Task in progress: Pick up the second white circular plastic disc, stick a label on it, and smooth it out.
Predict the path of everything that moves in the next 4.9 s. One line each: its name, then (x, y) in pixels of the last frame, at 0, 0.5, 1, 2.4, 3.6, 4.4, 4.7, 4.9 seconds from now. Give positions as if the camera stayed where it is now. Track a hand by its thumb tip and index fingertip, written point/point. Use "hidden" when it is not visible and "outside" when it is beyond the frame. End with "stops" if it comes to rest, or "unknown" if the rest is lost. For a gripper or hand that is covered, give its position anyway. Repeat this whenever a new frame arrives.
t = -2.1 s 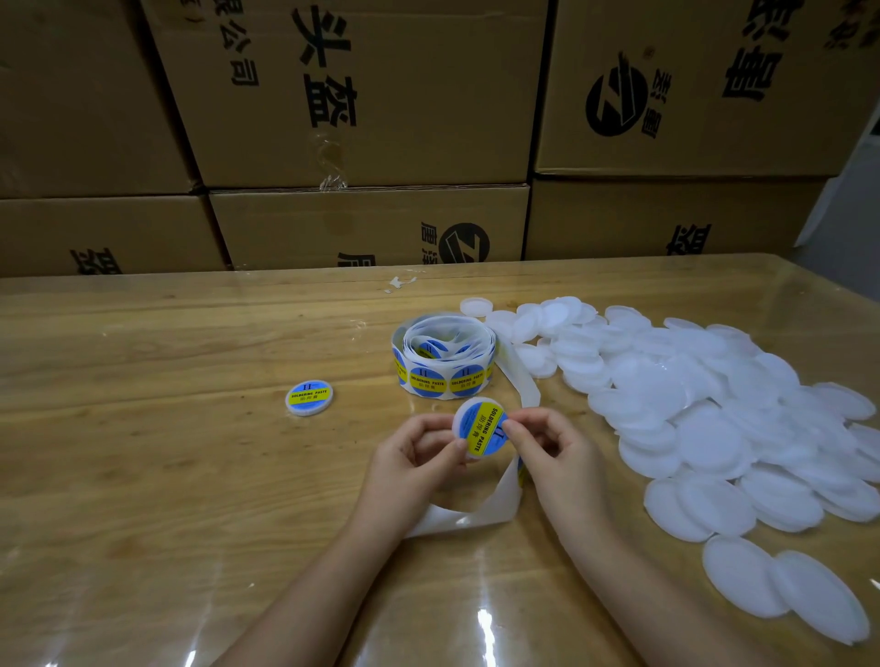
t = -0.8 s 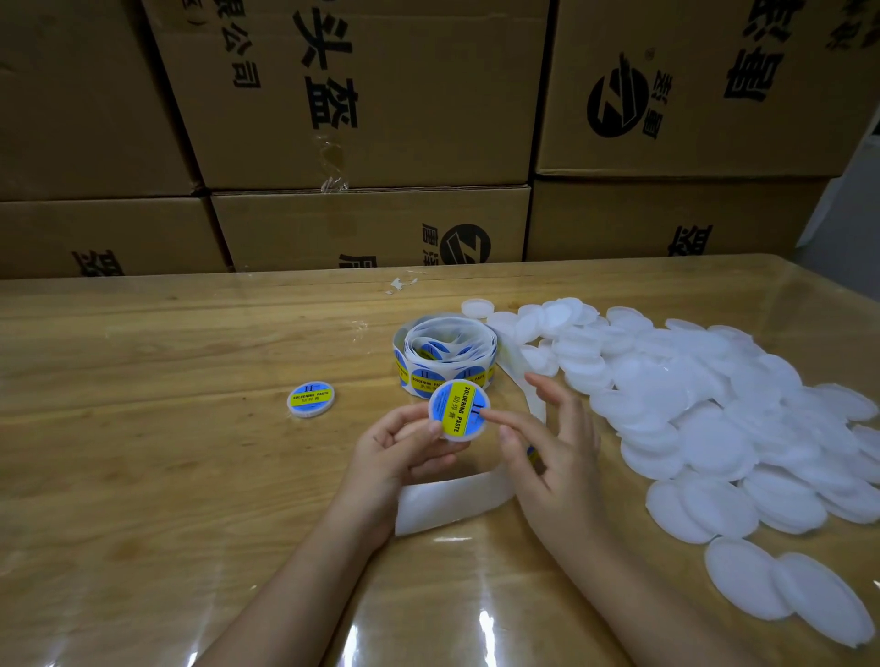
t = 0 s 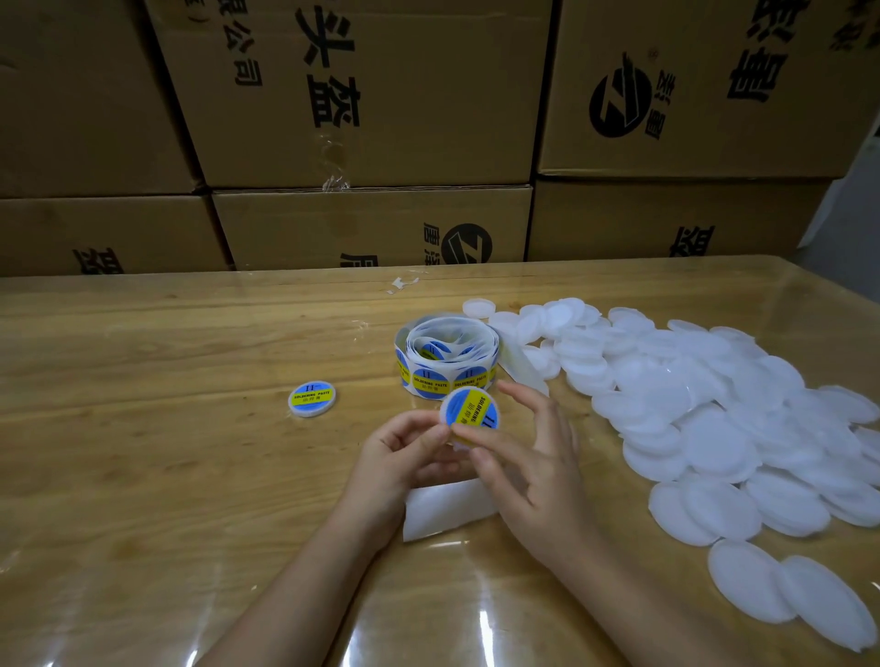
white plastic disc with blue-yellow label: (469, 415) (465, 411) (460, 410) (485, 440) (493, 452) (472, 431) (473, 433) (470, 442)
left hand: (447, 431)/(455, 421) (446, 427)/(458, 415) (444, 429)/(452, 424) (481, 448)/(479, 423) (484, 464)/(483, 454) (463, 440)/(465, 431) (464, 442)/(461, 440) (476, 450)/(451, 455)
right hand: (478, 440)/(452, 420) (511, 421)/(483, 402) (492, 433)/(471, 424) (490, 430)/(499, 416) (473, 435)/(511, 435) (476, 437)/(488, 408) (490, 428)/(489, 415) (491, 428)/(485, 421)

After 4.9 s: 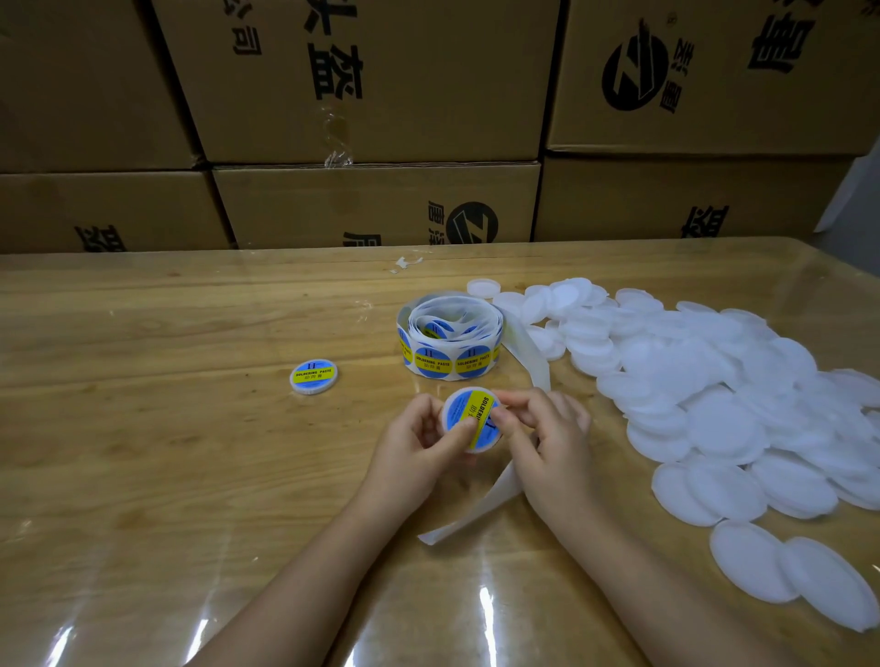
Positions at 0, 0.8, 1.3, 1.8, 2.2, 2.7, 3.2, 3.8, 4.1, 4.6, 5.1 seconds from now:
white plastic disc with blue-yellow label: (472, 419) (475, 420) (476, 412) (466, 426) (469, 437) (451, 423) (481, 422) (430, 384) (362, 398) (364, 390) (363, 390)
left hand: (477, 428)/(452, 432) (466, 412)/(476, 407) (467, 417)/(468, 418) (469, 410)/(454, 433) (469, 413)/(469, 435) (441, 395)/(458, 418) (472, 429)/(486, 406) (446, 416)/(426, 365) (379, 406)/(338, 378) (374, 410)/(358, 392) (370, 398)/(347, 370)
right hand: (493, 406)/(487, 398) (494, 406)/(483, 385) (482, 419)/(474, 369) (479, 418)/(461, 376) (486, 420)/(457, 385) (465, 431)/(461, 398) (506, 408)/(512, 431) (515, 399)/(502, 407) (531, 392)/(509, 402) (554, 387)/(526, 393) (552, 384)/(526, 395)

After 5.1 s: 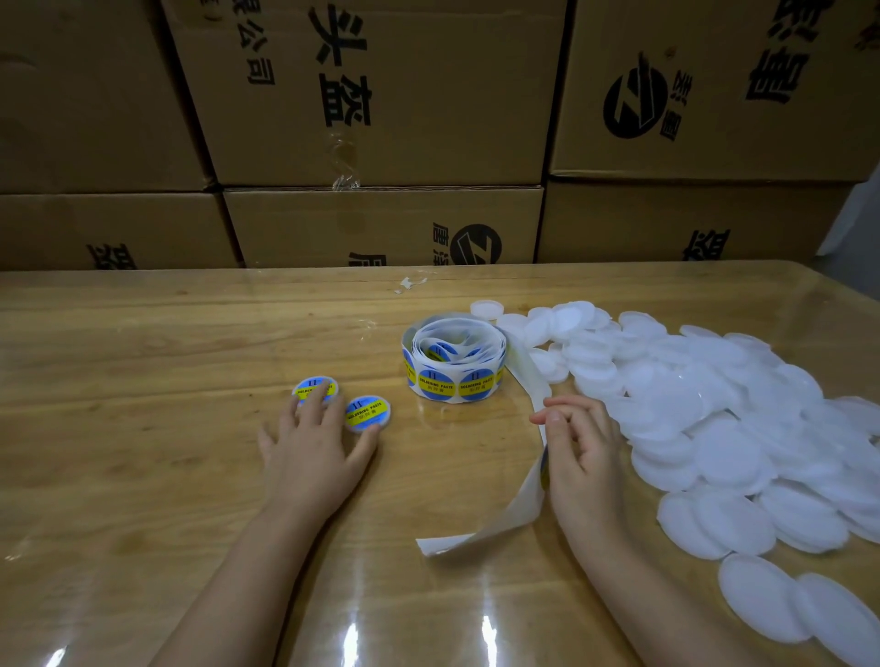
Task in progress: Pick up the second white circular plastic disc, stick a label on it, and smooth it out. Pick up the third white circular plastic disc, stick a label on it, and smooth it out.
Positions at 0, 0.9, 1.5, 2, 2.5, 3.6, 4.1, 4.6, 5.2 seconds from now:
white plastic disc with blue-yellow label: (366, 413) (345, 395) stops
white circular plastic disc: hidden hidden (603, 389) (508, 433) (499, 474) (473, 412) (443, 417) (453, 424) (474, 442)
round blue-yellow label sticker: hidden hidden (544, 465) hidden hidden (474, 483) (455, 496) (456, 499) (450, 502)
left hand: (373, 421)/(350, 392) (377, 430)/(365, 417) (547, 520)/(541, 480) (501, 476)/(509, 465) (501, 473)/(505, 492) (444, 409)/(434, 426) (440, 422)/(428, 448) (445, 428)/(446, 446) (469, 449)/(449, 475)
right hand: (556, 411)/(529, 421) (590, 415)/(582, 401) (614, 419)/(601, 398) (532, 423)/(534, 410) (547, 452)/(499, 410) (504, 451)/(516, 462) (499, 454)/(514, 468) (476, 476)/(472, 471) (473, 479)/(451, 469)

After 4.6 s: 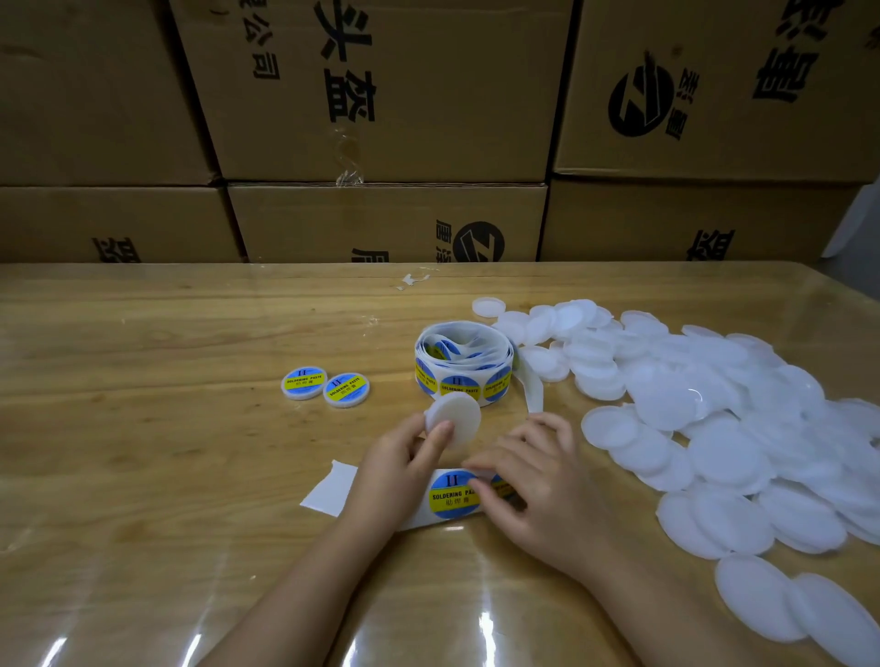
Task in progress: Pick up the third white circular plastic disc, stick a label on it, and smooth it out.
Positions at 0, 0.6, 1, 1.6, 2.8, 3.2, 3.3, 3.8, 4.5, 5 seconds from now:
white circular plastic disc: (452, 419) (473, 437) (470, 439) (455, 434) (449, 404) (473, 417) (476, 420) stops
round blue-yellow label sticker: (454, 494) (448, 496) (448, 500) (454, 497) (497, 414) (492, 418) (486, 422) stops
left hand: (445, 423)/(445, 441) (468, 444)/(448, 470) (459, 444)/(437, 472) (449, 430)/(435, 458) (443, 415)/(453, 425) (459, 429)/(472, 426) (463, 432)/(475, 430) (464, 434)/(477, 431) stops
right hand: (474, 471)/(470, 466) (471, 474)/(450, 463) (460, 480)/(450, 477) (493, 446)/(487, 444) (519, 420)/(523, 411) (514, 424)/(516, 408) (508, 426)/(513, 403) (506, 429)/(511, 416) stops

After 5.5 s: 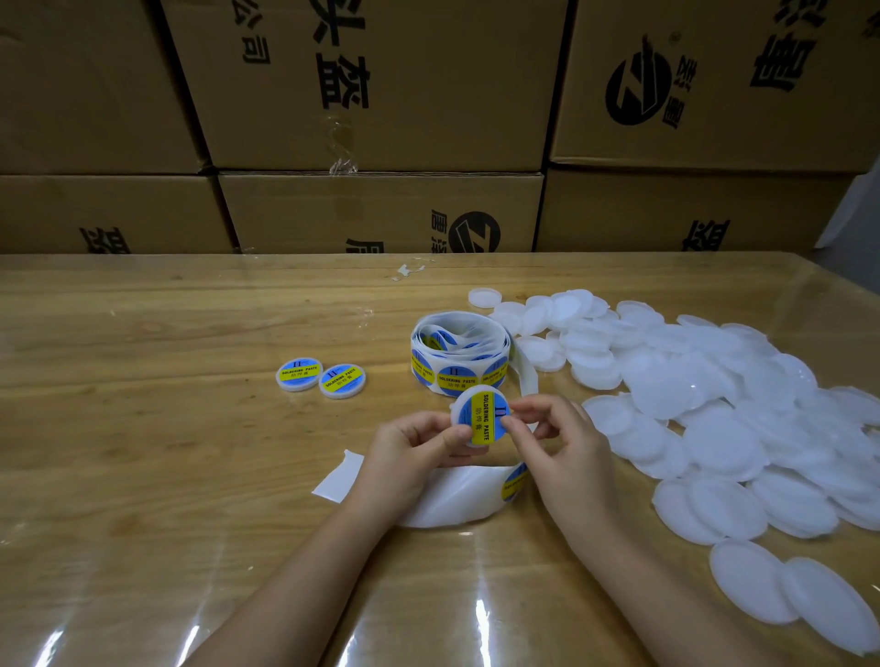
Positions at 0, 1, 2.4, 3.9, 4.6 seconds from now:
white circular plastic disc: (478, 415) (472, 407) (466, 427) (453, 423) (443, 423)
round blue-yellow label sticker: (484, 418) (474, 409) (467, 427) (453, 423) (443, 423)
left hand: (467, 432)/(476, 429) (461, 419)/(474, 422) (450, 397)/(464, 424) (427, 390)/(466, 407) (420, 386)/(455, 414)
right hand: (504, 422)/(510, 409) (509, 414)/(527, 392) (472, 438)/(449, 405) (443, 475)/(429, 424) (474, 434)/(462, 399)

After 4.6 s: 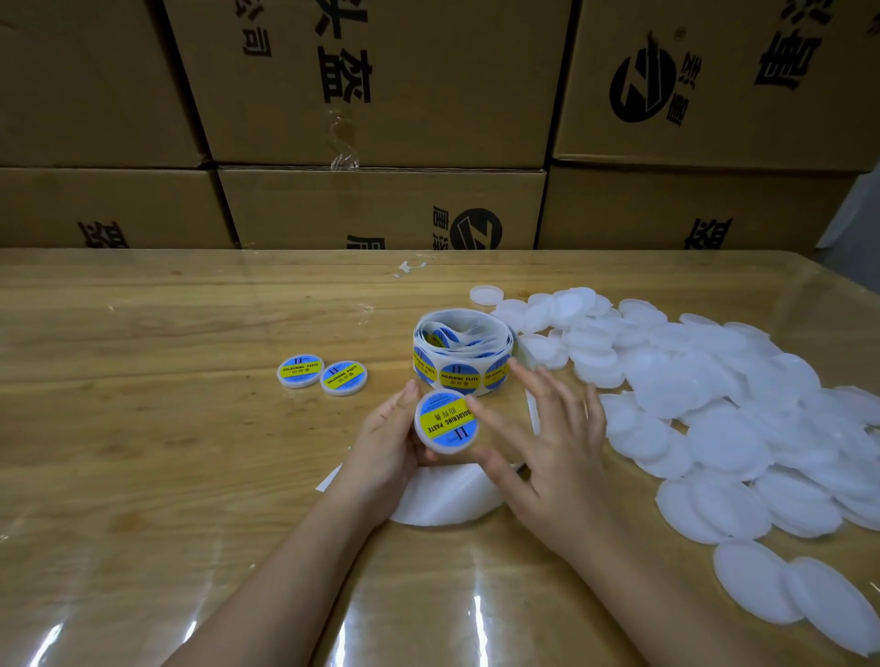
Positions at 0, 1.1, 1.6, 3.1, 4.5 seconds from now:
white circular plastic disc: (447, 421) (438, 417) (448, 438) (484, 426) (344, 393)
round blue-yellow label sticker: (447, 421) (438, 417) (448, 438) (484, 426) (344, 393)
left hand: (424, 383)/(458, 412) (414, 381)/(451, 403) (431, 387)/(464, 415) (480, 439)/(490, 406) (327, 371)/(328, 373)
right hand: (479, 432)/(466, 397) (465, 452)/(439, 421) (466, 442)/(442, 408) (500, 417)/(495, 399) (498, 430)/(497, 443)

